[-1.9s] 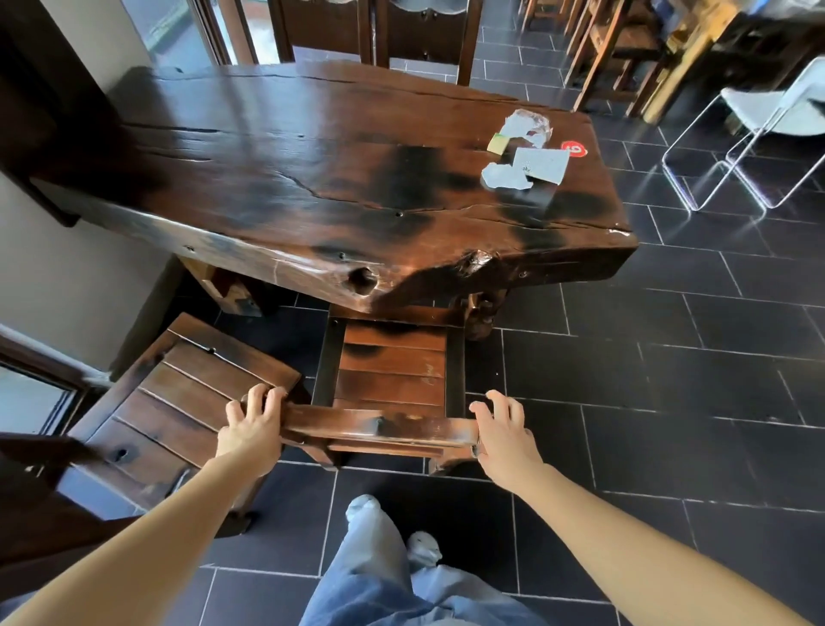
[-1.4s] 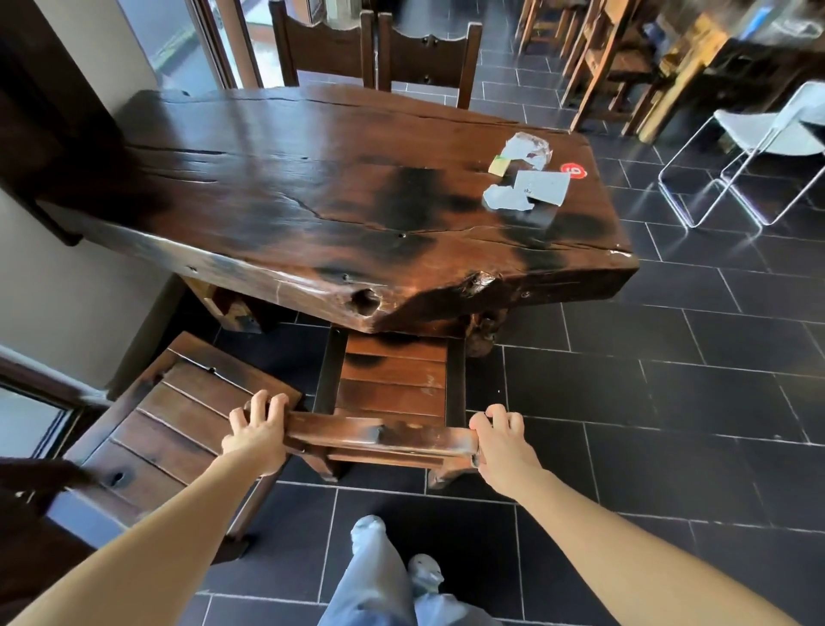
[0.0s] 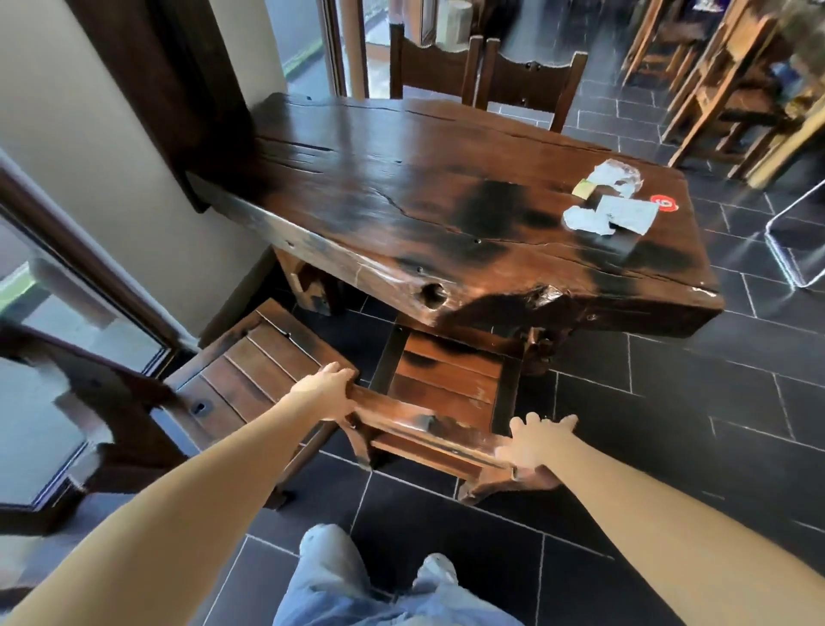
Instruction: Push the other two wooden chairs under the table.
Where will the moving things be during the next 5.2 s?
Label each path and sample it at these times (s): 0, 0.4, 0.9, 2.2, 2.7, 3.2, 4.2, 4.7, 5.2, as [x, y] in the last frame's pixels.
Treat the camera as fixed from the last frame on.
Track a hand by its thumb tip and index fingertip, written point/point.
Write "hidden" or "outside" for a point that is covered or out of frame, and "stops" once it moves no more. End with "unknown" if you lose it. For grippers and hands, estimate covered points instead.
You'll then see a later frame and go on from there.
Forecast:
wooden chair with knotted slat seat: [226, 390] [226, 390] [226, 390] [225, 393] [257, 361] [276, 347] [287, 352] [293, 355] [299, 350]
left hand: [353, 404]/[356, 371] [230, 390]/[235, 344] [166, 355]/[181, 312] [27, 346]/[40, 335] [89, 306]/[94, 301] [122, 288]/[130, 284] [130, 307]/[147, 304] [155, 298]/[165, 305] [170, 303]/[165, 309]
right hand: [495, 446]/[516, 422] [325, 379]/[332, 353] [192, 381]/[218, 351] [107, 462]/[108, 444] [175, 403]/[179, 390] [227, 380]/[228, 367] [259, 385]/[243, 372] [273, 345]/[272, 349] [293, 352]/[285, 349]

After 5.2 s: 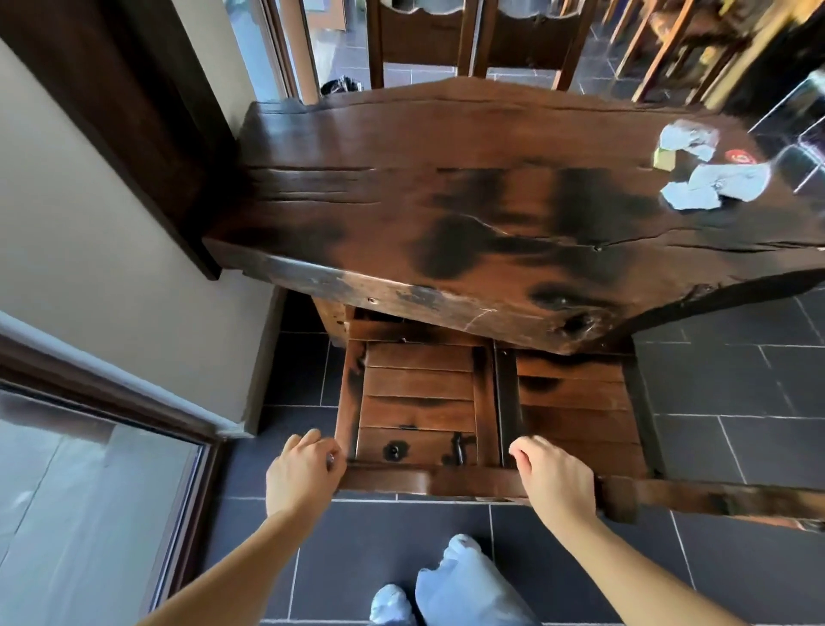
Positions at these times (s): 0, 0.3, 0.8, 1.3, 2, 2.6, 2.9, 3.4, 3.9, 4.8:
wooden chair with black-edged seat: [577, 432] [577, 432] [577, 432] [586, 438] [601, 445] [614, 438] [624, 432] [626, 432] [623, 430] [615, 425]
left hand: [335, 453]/[333, 464] [338, 450]/[339, 459] [440, 450]/[438, 455] [631, 476]/[607, 476] [612, 463]/[601, 469] [652, 469]/[635, 472] [674, 458]/[676, 461] [672, 451]/[678, 455] [656, 441]/[645, 443] [400, 504]/[385, 459]
right hand: [521, 468]/[516, 470] [530, 465]/[525, 467] [547, 444]/[535, 451] [761, 478]/[766, 480] outside outside outside outside outside [570, 528]/[541, 452]

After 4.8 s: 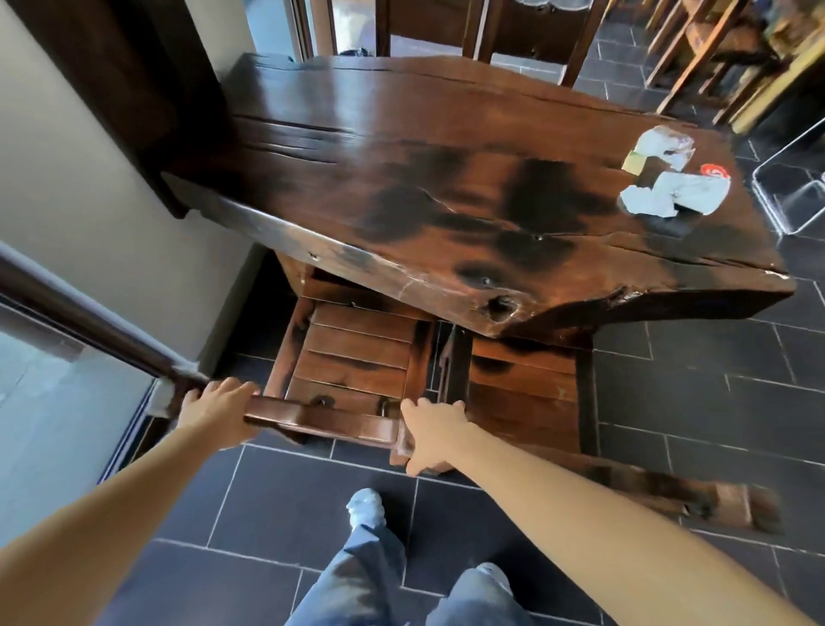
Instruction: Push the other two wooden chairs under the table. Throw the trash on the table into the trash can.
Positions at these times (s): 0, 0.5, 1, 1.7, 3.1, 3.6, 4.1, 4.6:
wooden chair with knotted slat seat: [346, 381] [351, 383] [352, 390] [366, 383] [401, 384] stops
left hand: [260, 427]/[262, 388] [292, 432]/[275, 401] [317, 447]/[291, 408] [272, 418]/[270, 379] [414, 395]/[409, 368] outside outside outside
right hand: [407, 472]/[407, 405] [399, 469]/[404, 439] [415, 486]/[417, 451] [439, 464]/[438, 421] [450, 453]/[453, 404] outside outside outside

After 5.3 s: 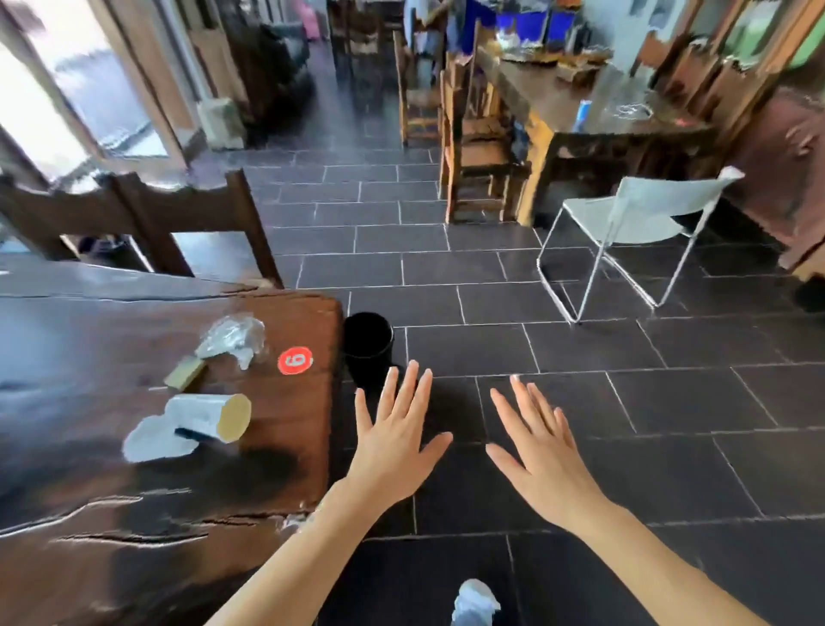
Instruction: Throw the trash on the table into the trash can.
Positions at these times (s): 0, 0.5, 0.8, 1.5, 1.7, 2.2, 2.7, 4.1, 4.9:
clear plastic wrapper with crumpled tissue: [233, 338] [233, 338] [233, 338] [231, 337] [232, 341] [244, 323] [250, 355] [290, 296] [360, 302]
left hand: [448, 421]/[425, 360] [314, 359]/[269, 334] [271, 317]/[229, 309] [235, 338]/[216, 367] [235, 324]/[219, 353] [242, 314]/[236, 317] [243, 343]/[237, 350] [278, 294]/[277, 293] [354, 304]/[355, 307]
right hand: [488, 438]/[497, 383] [362, 328]/[352, 293] [315, 289]/[303, 264] [225, 308]/[218, 310] [239, 324]/[234, 331] [228, 315]/[222, 328] [243, 330]/[244, 332] [301, 278]/[299, 284] [375, 298]/[370, 297]

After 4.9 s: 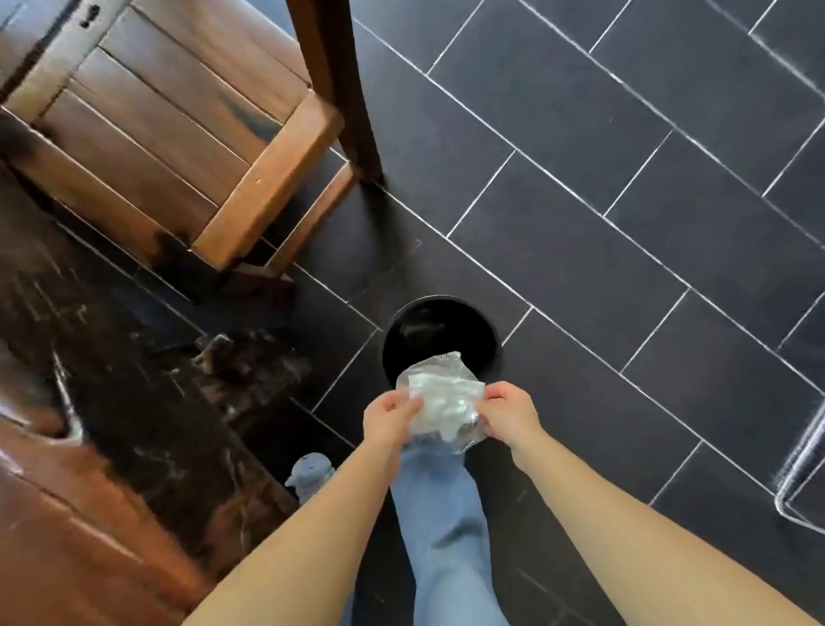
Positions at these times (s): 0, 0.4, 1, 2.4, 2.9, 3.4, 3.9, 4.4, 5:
clear plastic wrapper with crumpled tissue: [442, 401] [435, 333] hidden hidden hidden hidden hidden hidden hidden
white crumpled tissue: outside outside outside outside outside outside [436, 426] [433, 354] hidden
small yellow-green box: outside outside outside outside outside outside [441, 440] [460, 361] hidden
left hand: [423, 400]/[422, 402] [405, 364]/[378, 368] [208, 414]/[171, 346] outside outside outside [425, 466]/[410, 440] [433, 387]/[404, 358] [372, 399]/[330, 322]
right hand: [480, 411]/[473, 400] [485, 376]/[503, 363] [296, 394]/[289, 337] outside outside outside [476, 452]/[465, 419] [488, 369]/[503, 353] [406, 388]/[410, 346]

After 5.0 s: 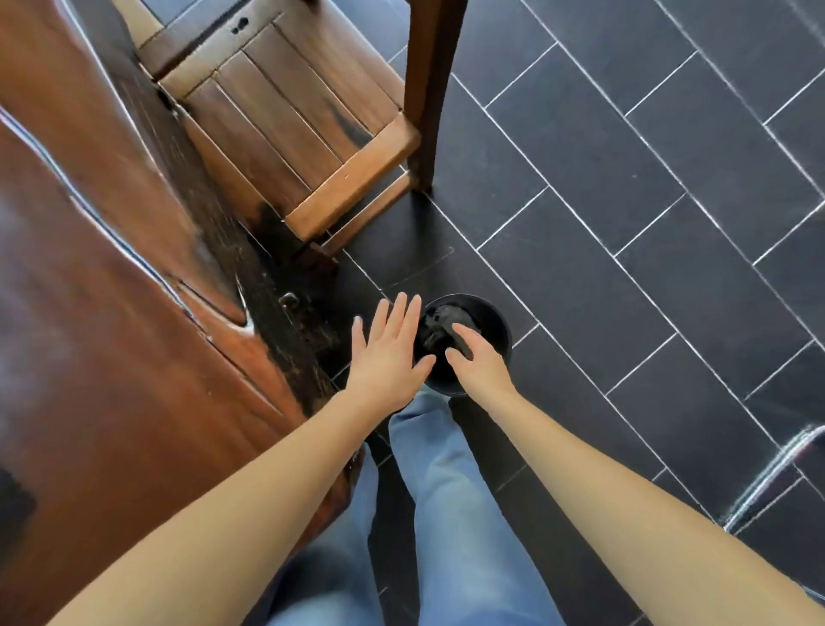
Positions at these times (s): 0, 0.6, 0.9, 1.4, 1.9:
white paper cup: outside outside outside outside [77, 402]
left hand: [431, 347]/[411, 289] outside outside outside outside
right hand: [450, 347]/[455, 320] [58, 441]/[36, 390] outside outside [70, 400]/[65, 380]

